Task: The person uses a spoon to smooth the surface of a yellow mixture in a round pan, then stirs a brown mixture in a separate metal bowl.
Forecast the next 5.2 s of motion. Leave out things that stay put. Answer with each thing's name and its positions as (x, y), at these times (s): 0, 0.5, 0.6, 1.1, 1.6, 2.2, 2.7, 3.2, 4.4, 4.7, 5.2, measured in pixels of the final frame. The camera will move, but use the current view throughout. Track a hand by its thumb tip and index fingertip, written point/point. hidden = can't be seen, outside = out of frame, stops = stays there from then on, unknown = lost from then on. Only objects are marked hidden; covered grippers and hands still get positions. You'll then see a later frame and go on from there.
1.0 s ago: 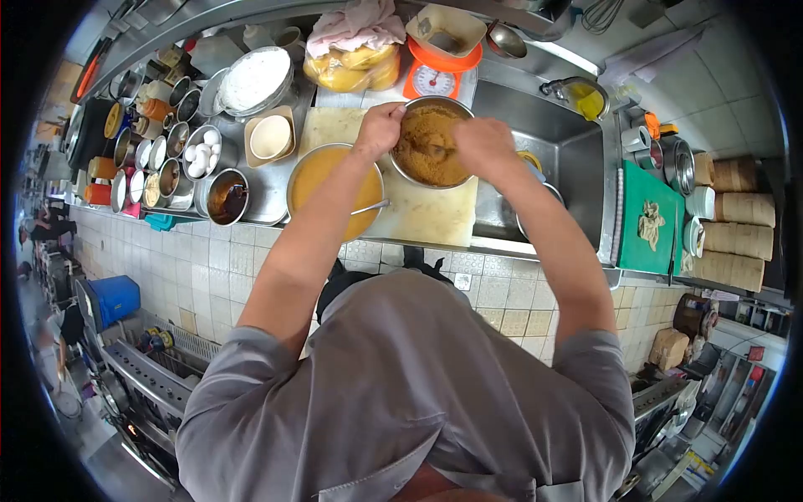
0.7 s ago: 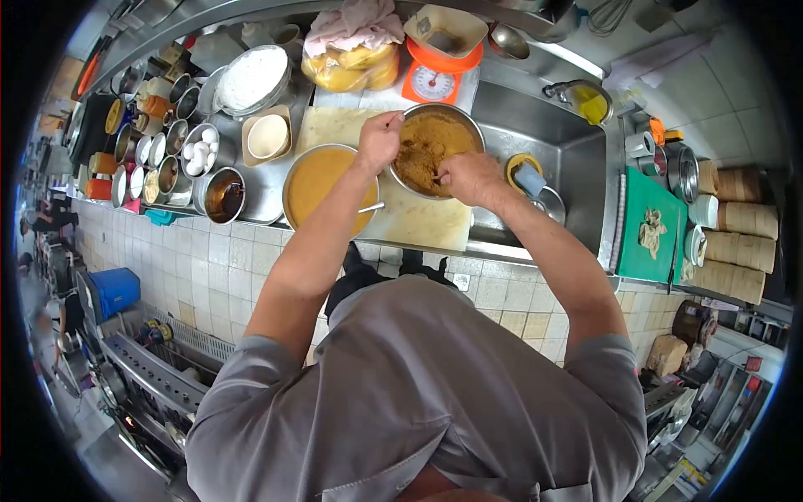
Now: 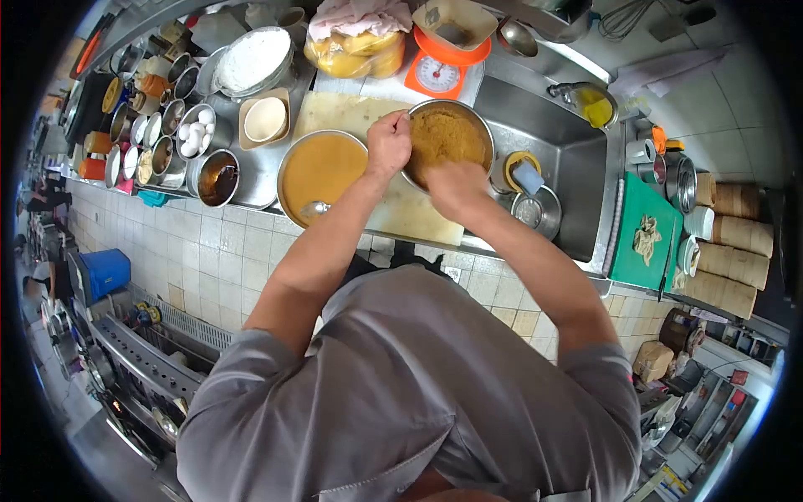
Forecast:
long metal spoon with brown coating: hidden hidden hidden (439, 183) hidden hidden hidden (453, 170) hidden hidden (465, 165)
left hand: (404, 114)/(407, 112) (401, 120)/(404, 120) (406, 122)/(408, 119) (398, 146)/(396, 157) (413, 117)/(414, 117) (398, 126)/(398, 128) (393, 127)/(393, 131) (391, 121)/(391, 122) (414, 126)/(413, 121) (425, 109)/(426, 104) (414, 123)/(413, 121)
right hand: (442, 185)/(441, 186) (475, 169)/(478, 173) (439, 177)/(443, 180) (451, 185)/(450, 184) (447, 155)/(448, 160) (443, 151)/(447, 156) (448, 181)/(450, 186) (461, 181)/(462, 180) (452, 114)/(456, 114) (451, 161)/(453, 160) (471, 182)/(474, 184)

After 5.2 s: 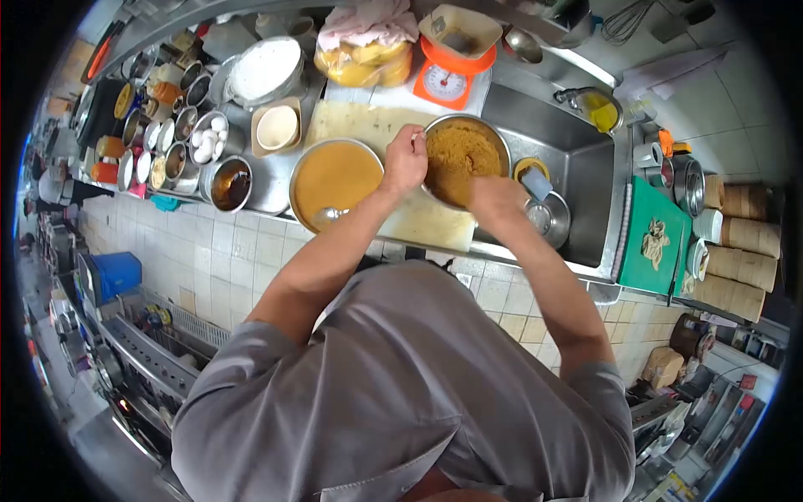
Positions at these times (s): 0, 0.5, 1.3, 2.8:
shiny metal spoon: (336, 212) (336, 212) (298, 224) (285, 159)
left hand: (422, 132)/(421, 129) (431, 162)/(415, 138) (296, 299)/(294, 304) (309, 337)/(309, 339)
right hand: (479, 189)/(481, 191) (491, 172)/(490, 172) (367, 208)/(359, 208) (363, 173)/(355, 165)

